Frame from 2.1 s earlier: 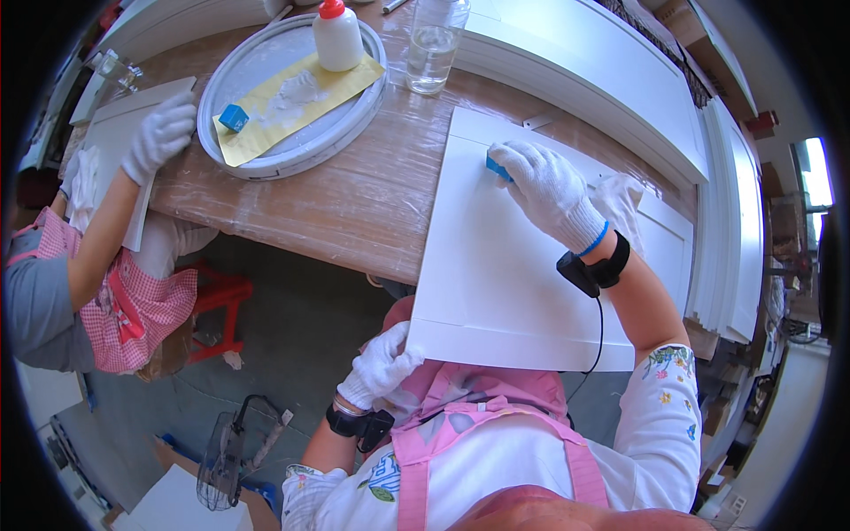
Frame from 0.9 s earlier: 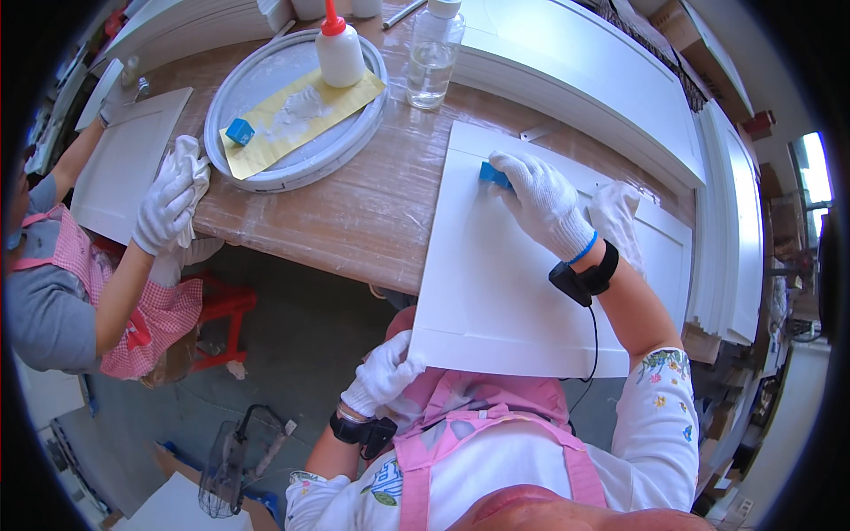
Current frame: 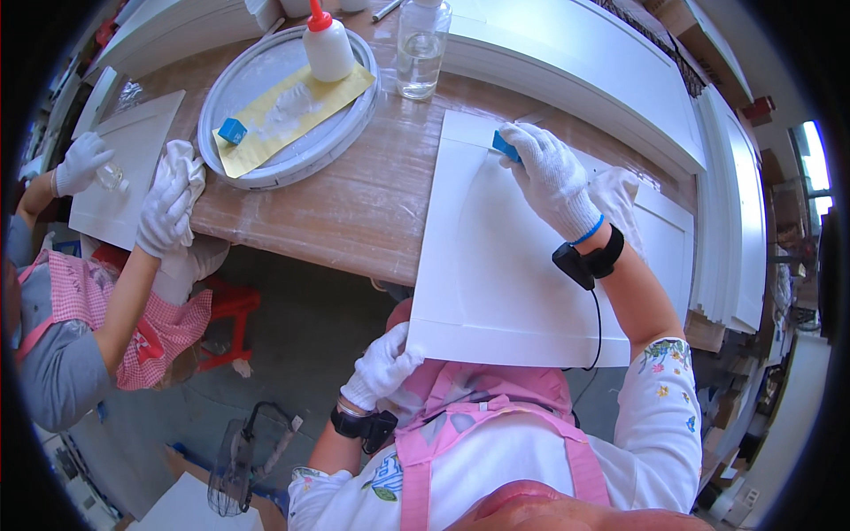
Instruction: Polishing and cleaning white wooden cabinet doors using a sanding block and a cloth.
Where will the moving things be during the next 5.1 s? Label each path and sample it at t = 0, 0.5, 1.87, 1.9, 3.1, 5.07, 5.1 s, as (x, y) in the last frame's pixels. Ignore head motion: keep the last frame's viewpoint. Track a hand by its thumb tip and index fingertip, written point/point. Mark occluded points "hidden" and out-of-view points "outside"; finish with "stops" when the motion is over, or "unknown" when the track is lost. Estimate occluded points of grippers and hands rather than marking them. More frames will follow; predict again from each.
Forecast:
long blue sanding block: (506, 146) (497, 159) (492, 161) (492, 163) (466, 230) (466, 294) (468, 305)
right hand: (508, 157)/(502, 133) (507, 168)/(494, 146) (493, 171)/(499, 142) (493, 172)/(497, 143) (471, 235)/(466, 205) (472, 304)/(465, 276) (475, 311)/(467, 281)

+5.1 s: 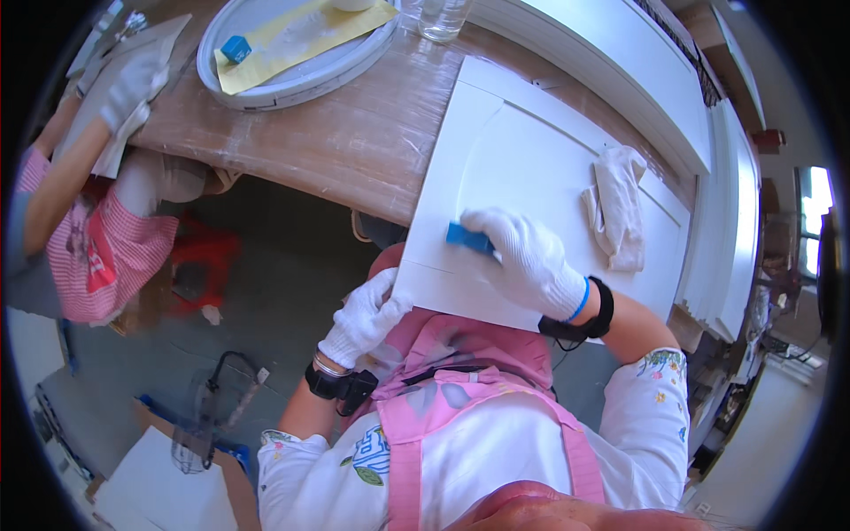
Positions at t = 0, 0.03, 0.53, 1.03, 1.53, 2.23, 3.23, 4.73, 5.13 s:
long blue sanding block: (469, 239) (470, 252) (412, 67) (330, 42) (319, 61) stops
off-white cloth: (616, 207) (616, 207) (616, 207) (616, 207) (616, 207) (594, 205) (500, 184) (450, 249) (466, 306)
white cabinet door: (542, 200) (541, 201) (541, 236) (546, 237) (546, 220) (549, 217) (542, 207) (520, 221) (528, 227)
left hand: (409, 294)/(416, 273) (409, 294)/(417, 274) (419, 293)/(425, 272) (419, 293)/(427, 274) (413, 292)/(419, 273) (406, 283)/(410, 265) (413, 280)/(420, 282) (409, 274)/(422, 284) (415, 269)/(423, 282)
right hand: (470, 254)/(467, 222) (473, 261)/(469, 228) (432, 109)/(423, 59) (362, 88)/(336, 49) (473, 109)/(470, 57) (580, 161)/(584, 149) (495, 175)/(480, 161) (459, 226)/(446, 210) (471, 290)/(456, 276)

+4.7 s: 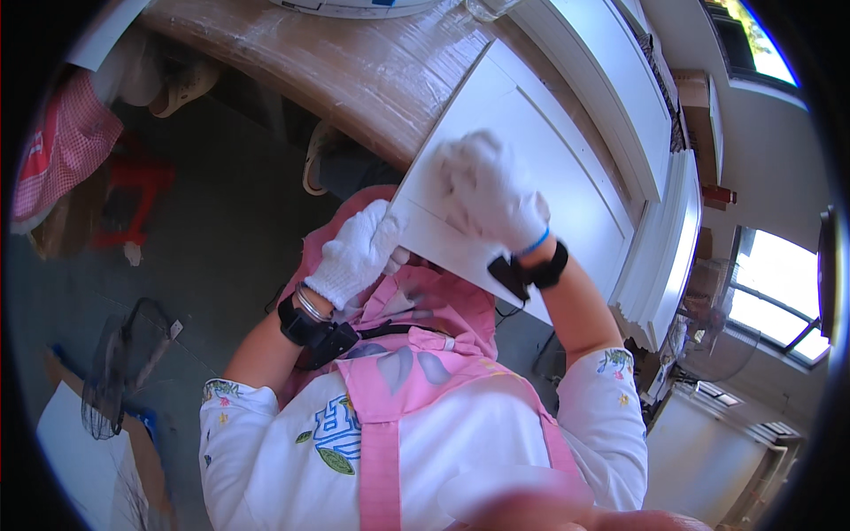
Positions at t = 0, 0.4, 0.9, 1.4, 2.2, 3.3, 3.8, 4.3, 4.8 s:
off-white cloth: (467, 186) (468, 240) (466, 241) (511, 147) (570, 316) (578, 361) (557, 287) (568, 257) (573, 261)
white cabinet door: (515, 186) (521, 193) (521, 189) (527, 196) (531, 224) (521, 223) (526, 207) (542, 211) (538, 215)
left hand: (399, 213)/(402, 229) (404, 210)/(402, 227) (407, 208)/(403, 226) (401, 219)/(394, 238) (364, 189)/(367, 209) (361, 174)/(357, 180) (343, 195)/(339, 188) (410, 218)/(404, 208) (436, 238)/(429, 233)
right hand: (456, 178)/(447, 162) (455, 241)/(442, 225) (461, 241)/(450, 228) (503, 128)/(499, 120) (542, 291)/(547, 282) (603, 340)/(605, 334) (508, 260)/(527, 232) (561, 233)/(570, 213) (547, 239)/(558, 221)

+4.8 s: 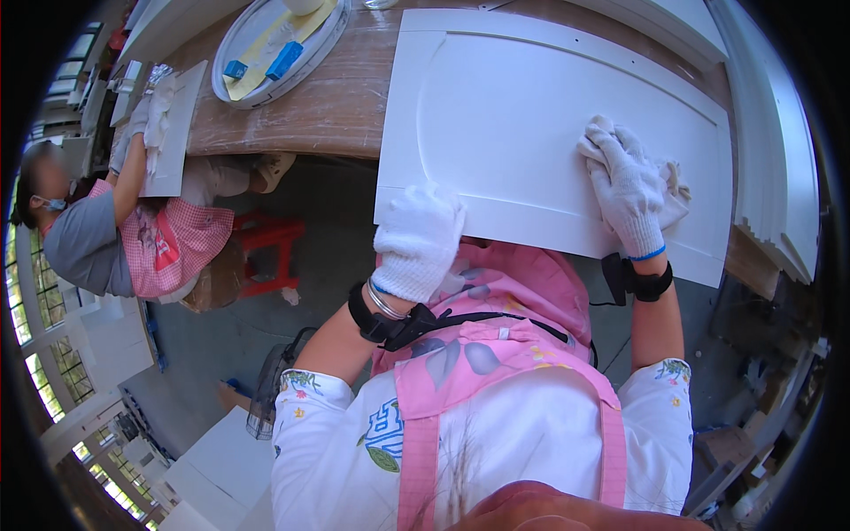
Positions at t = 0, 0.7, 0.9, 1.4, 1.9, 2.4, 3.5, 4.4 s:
off-white cloth: (635, 175) (510, 185) (502, 178) (470, 159) (498, 164) (547, 155) (708, 172) (719, 172)
white cabinet door: (558, 137) (541, 135) (534, 129) (516, 119) (531, 121) (566, 119) (555, 154) (564, 161)
left hand: (449, 209)/(438, 207) (392, 209)/(389, 200) (394, 207)/(405, 202) (395, 208)/(414, 204) (386, 186)/(387, 173) (386, 198)/(379, 185) (381, 184)/(384, 192) (361, 199)/(365, 199)
right hand: (594, 160)/(595, 132) (466, 214)/(445, 185) (425, 225)/(412, 202) (402, 215)/(387, 199) (509, 111)/(490, 103) (569, 97)/(549, 89) (731, 148)/(726, 137) (738, 131)/(727, 122)

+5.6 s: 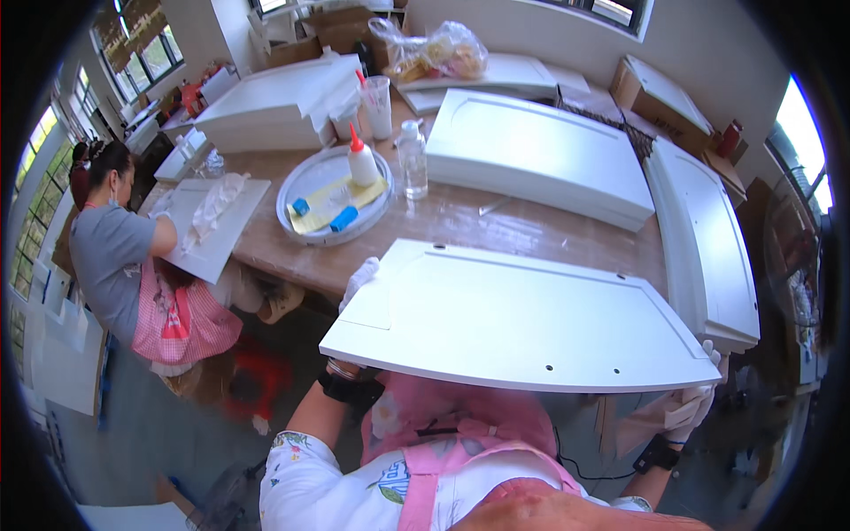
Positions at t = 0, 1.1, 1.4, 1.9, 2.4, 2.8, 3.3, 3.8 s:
off-white cloth: (657, 416) (563, 315) (435, 312) (523, 311) (576, 382) (667, 392) (600, 377) (593, 380)
white cabinet door: (521, 319) (516, 316) (511, 314) (503, 320) (520, 334) stops
left hand: (369, 269)/(387, 266) (373, 346)/(393, 341) (364, 340)/(399, 337) (380, 346)/(395, 343) (364, 344)/(375, 340) stops
right hand: (710, 379)/(710, 351) (565, 303)/(585, 280) (421, 319)/(419, 277) (516, 309)/(508, 284) (574, 398)/(574, 383) (675, 384)/(684, 367) (593, 392)/(600, 370) (592, 393)/(594, 372)

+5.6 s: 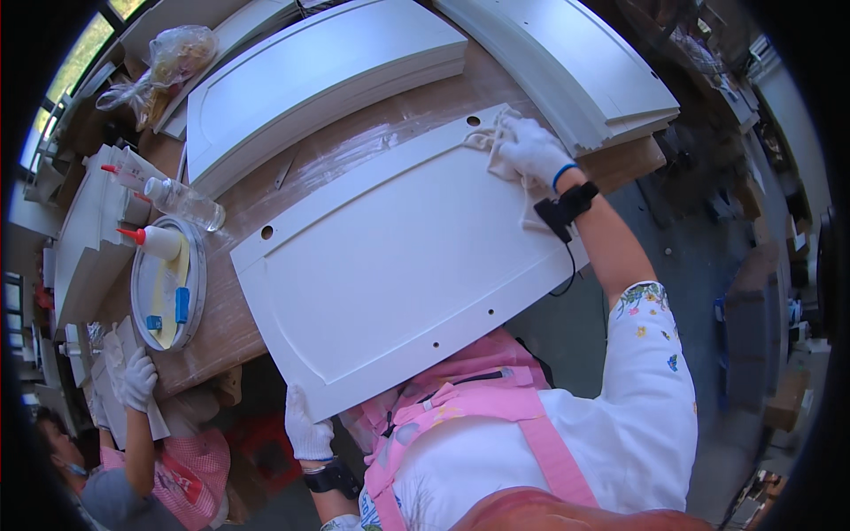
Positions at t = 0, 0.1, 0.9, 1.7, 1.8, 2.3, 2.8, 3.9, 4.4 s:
off-white cloth: (507, 157) (479, 150) (481, 126) (375, 206) (342, 235) (325, 337) stops
white cabinet door: (402, 258) (403, 257) (383, 270) (380, 263) (381, 262) (387, 266) (371, 269) stops
small metal blade: (283, 175) (283, 175) (283, 175) (283, 175) (283, 175) (283, 175) hidden hidden (335, 132)
left hand: (290, 388)/(296, 374) (290, 388)/(298, 374) (281, 394)/(251, 385) (308, 385)/(288, 370) (308, 383)/(289, 368) (305, 373)/(299, 358) (312, 368)/(315, 356) (318, 358)/(325, 348) (277, 367)/(268, 354)
right hand: (501, 146)/(501, 126) (480, 166)/(474, 139) (500, 137)/(483, 109) (400, 220)/(374, 178) (368, 240)/(337, 204) (318, 316)/(295, 306) (289, 168)/(312, 156) (343, 133)/(344, 130) (337, 140)/(345, 136)

